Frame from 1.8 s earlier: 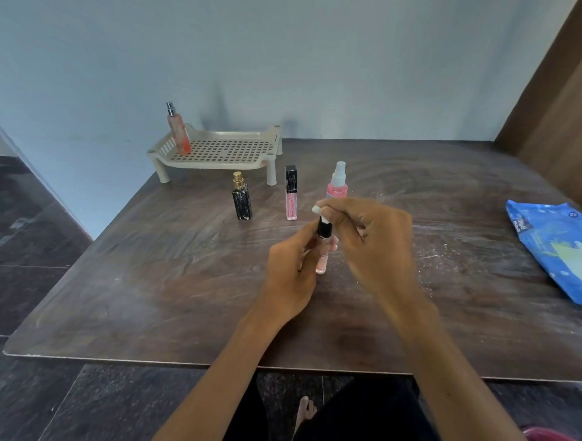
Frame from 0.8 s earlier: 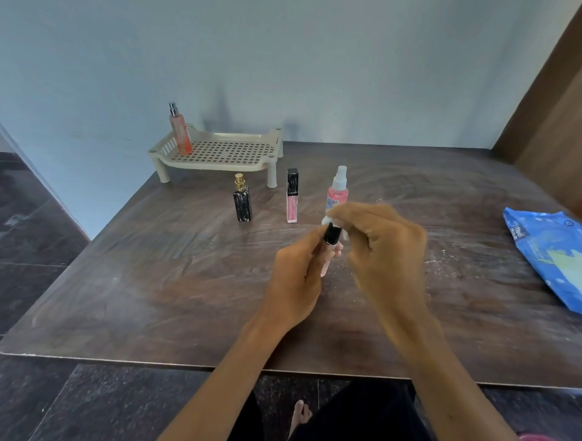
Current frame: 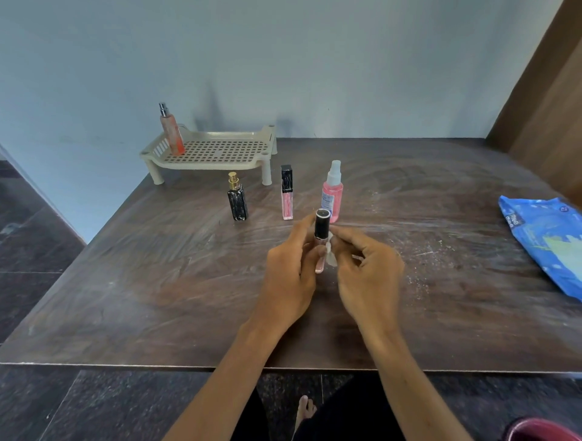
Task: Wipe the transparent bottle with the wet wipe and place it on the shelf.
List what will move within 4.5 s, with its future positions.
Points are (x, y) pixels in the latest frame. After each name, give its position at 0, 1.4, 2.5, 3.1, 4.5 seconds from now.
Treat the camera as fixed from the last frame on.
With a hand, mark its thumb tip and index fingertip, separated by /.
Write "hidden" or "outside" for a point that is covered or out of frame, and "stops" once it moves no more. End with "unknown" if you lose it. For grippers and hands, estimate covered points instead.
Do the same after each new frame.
slim transparent bottle with dark metallic cap: (322, 244) (287, 238) (294, 239) (288, 236) (276, 241)
white wet wipe: (331, 255) (314, 248) (300, 244) (294, 242) hidden
left hand: (320, 241)/(326, 212) (273, 221)/(301, 204) (274, 214)/(296, 212) (264, 214)/(311, 205) (259, 203)/(293, 184)
right hand: (335, 236)/(328, 221) (322, 245)/(314, 230) (309, 245)/(302, 230) (297, 232)/(288, 217) (286, 236)/(278, 217)

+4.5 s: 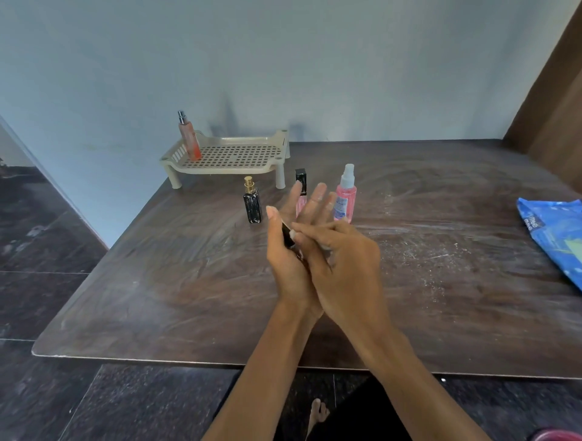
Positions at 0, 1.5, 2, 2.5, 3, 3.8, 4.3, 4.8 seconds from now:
slim transparent bottle with dark metallic cap: (291, 243) (292, 245) (290, 248) (297, 253) (289, 248) (286, 241) (304, 227) (215, 143)
white wet wipe: hidden (332, 254) (332, 259) (332, 263) (310, 258) (324, 264) hidden hidden
left hand: (275, 207)/(307, 188) (252, 205)/(283, 228) (258, 205)/(286, 225) (266, 205)/(297, 209) (258, 206)/(307, 201) (245, 193)/(295, 213) (318, 220)/(319, 211) (220, 137)/(213, 126)
right hand: (302, 238)/(294, 220) (334, 264)/(339, 253) (336, 265)/(340, 252) (337, 260)/(337, 251) (314, 252)/(306, 240) (328, 262)/(320, 254) (321, 248)/(321, 239) (235, 116)/(229, 131)

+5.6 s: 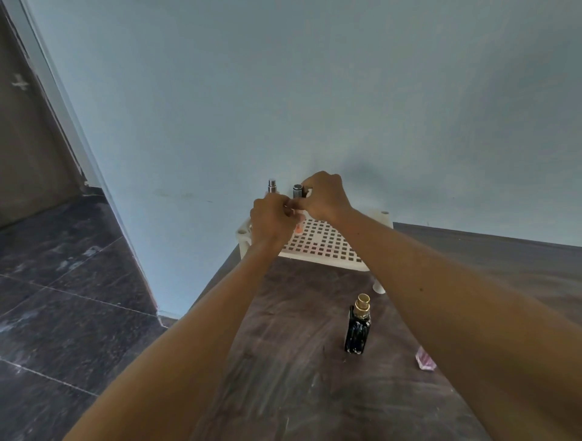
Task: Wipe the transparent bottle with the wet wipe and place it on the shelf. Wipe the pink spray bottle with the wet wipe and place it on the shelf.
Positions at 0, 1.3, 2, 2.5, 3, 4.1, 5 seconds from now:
pink spray bottle with white nozzle: (579, 396) (579, 396) (579, 396) outside outside outside outside
left hand: (299, 213)/(295, 209) (296, 220)/(285, 209) (500, 299)/(491, 277) outside/(570, 311) outside/(579, 353) outside outside
right hand: (291, 201)/(311, 203) (294, 205)/(323, 200) outside outside outside outside outside

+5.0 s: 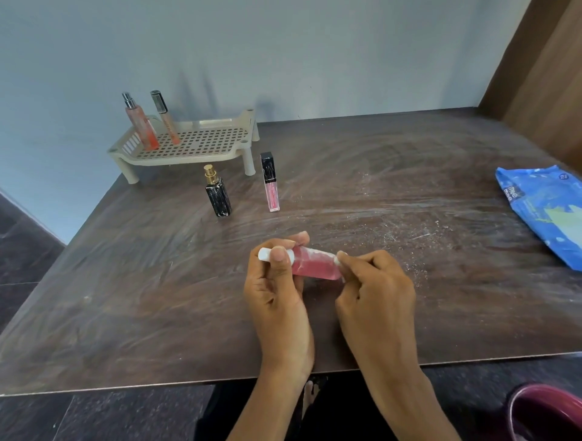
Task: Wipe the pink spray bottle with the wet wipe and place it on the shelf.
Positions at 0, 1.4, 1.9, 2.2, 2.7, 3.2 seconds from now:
white wet wipe: (338, 262) (317, 259) (350, 257) (347, 245) (291, 250) (297, 251)
pink spray bottle with white nozzle: (305, 262) (307, 259) (309, 262) (301, 264) (289, 272) (298, 268)
left hand: (275, 246)/(295, 248) (288, 246)/(303, 243) (279, 248)/(296, 240) (262, 251)/(278, 234) (265, 251)/(286, 241) (272, 252)/(286, 235)
right hand: (347, 269)/(339, 251) (329, 276)/(314, 261) (354, 257)/(345, 249) (357, 247)/(350, 233) (292, 269)/(284, 252) (302, 240)/(297, 260)

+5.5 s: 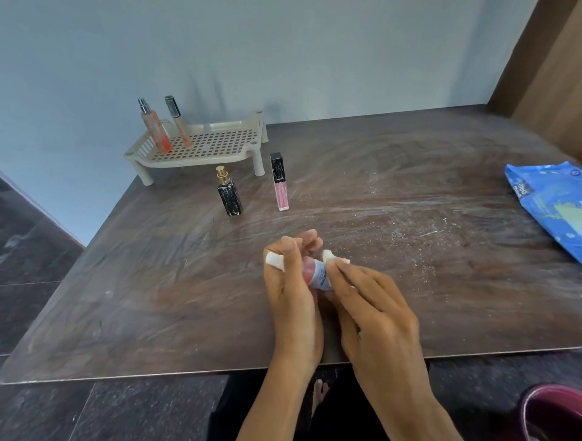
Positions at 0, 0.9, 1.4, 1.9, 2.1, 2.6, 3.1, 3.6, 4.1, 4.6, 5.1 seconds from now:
white wet wipe: (331, 258) (331, 259) (336, 266) (308, 269) (333, 271) (328, 278) (335, 256) (339, 261) (353, 264) (372, 241) (340, 243)
pink spray bottle with white nozzle: (308, 271) (301, 274) (301, 281) (298, 282) (304, 285) (305, 289) (311, 268) (310, 272) (306, 266) (314, 247) (328, 252)
left hand: (290, 245)/(309, 237) (286, 263)/(284, 238) (288, 276)/(281, 236) (288, 251)/(280, 235) (296, 266)/(280, 233) (291, 265)/(275, 240) (275, 239)/(287, 234) (279, 253)/(285, 238) (264, 242)/(282, 239) (333, 238)/(287, 189) (348, 257)/(339, 224)
right hand: (341, 299)/(336, 268) (352, 279)/(337, 249) (363, 283)/(340, 256) (323, 286)/(314, 262) (352, 294)/(337, 266) (356, 302)/(328, 272) (351, 283)/(346, 250) (367, 278)/(344, 251) (342, 267)/(335, 261) (371, 249)/(372, 234) (342, 241)/(333, 228)

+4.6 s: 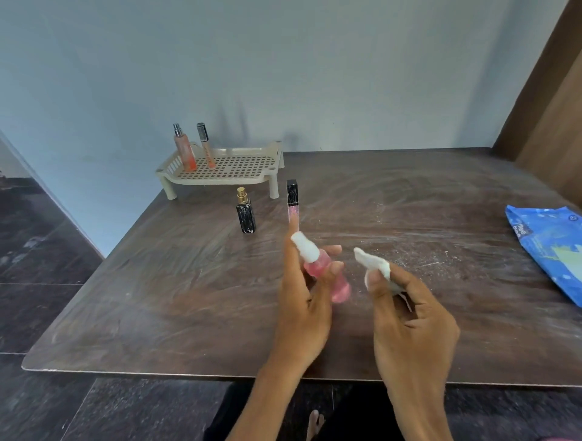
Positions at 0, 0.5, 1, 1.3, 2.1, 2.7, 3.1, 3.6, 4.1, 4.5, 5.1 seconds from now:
white wet wipe: (374, 265) (345, 264) (323, 275) (341, 270) (342, 269) (333, 254) (339, 264) (345, 254) (384, 255) (380, 245) (349, 294)
pink spray bottle with white nozzle: (321, 266) (334, 273) (332, 269) (326, 276) (329, 274) (325, 272) (323, 274) (326, 283) (334, 271) (333, 268) (336, 266)
left hand: (339, 259)/(301, 213) (352, 278)/(345, 247) (340, 279)/(336, 284) (347, 279)/(339, 266) (345, 289)/(330, 258) (338, 284)/(326, 248) (333, 272)/(333, 254) (340, 276)/(333, 252) (347, 284)/(341, 250) (356, 278)/(336, 245) (345, 277)/(335, 241)
right hand: (373, 272)/(375, 258) (347, 263)/(340, 250) (323, 290)/(324, 277) (348, 277)/(341, 270) (344, 261)/(330, 250) (335, 258)/(336, 239) (323, 259)/(336, 239) (316, 243)/(326, 224) (369, 241)/(353, 236) (372, 232)/(362, 212) (352, 279)/(341, 288)

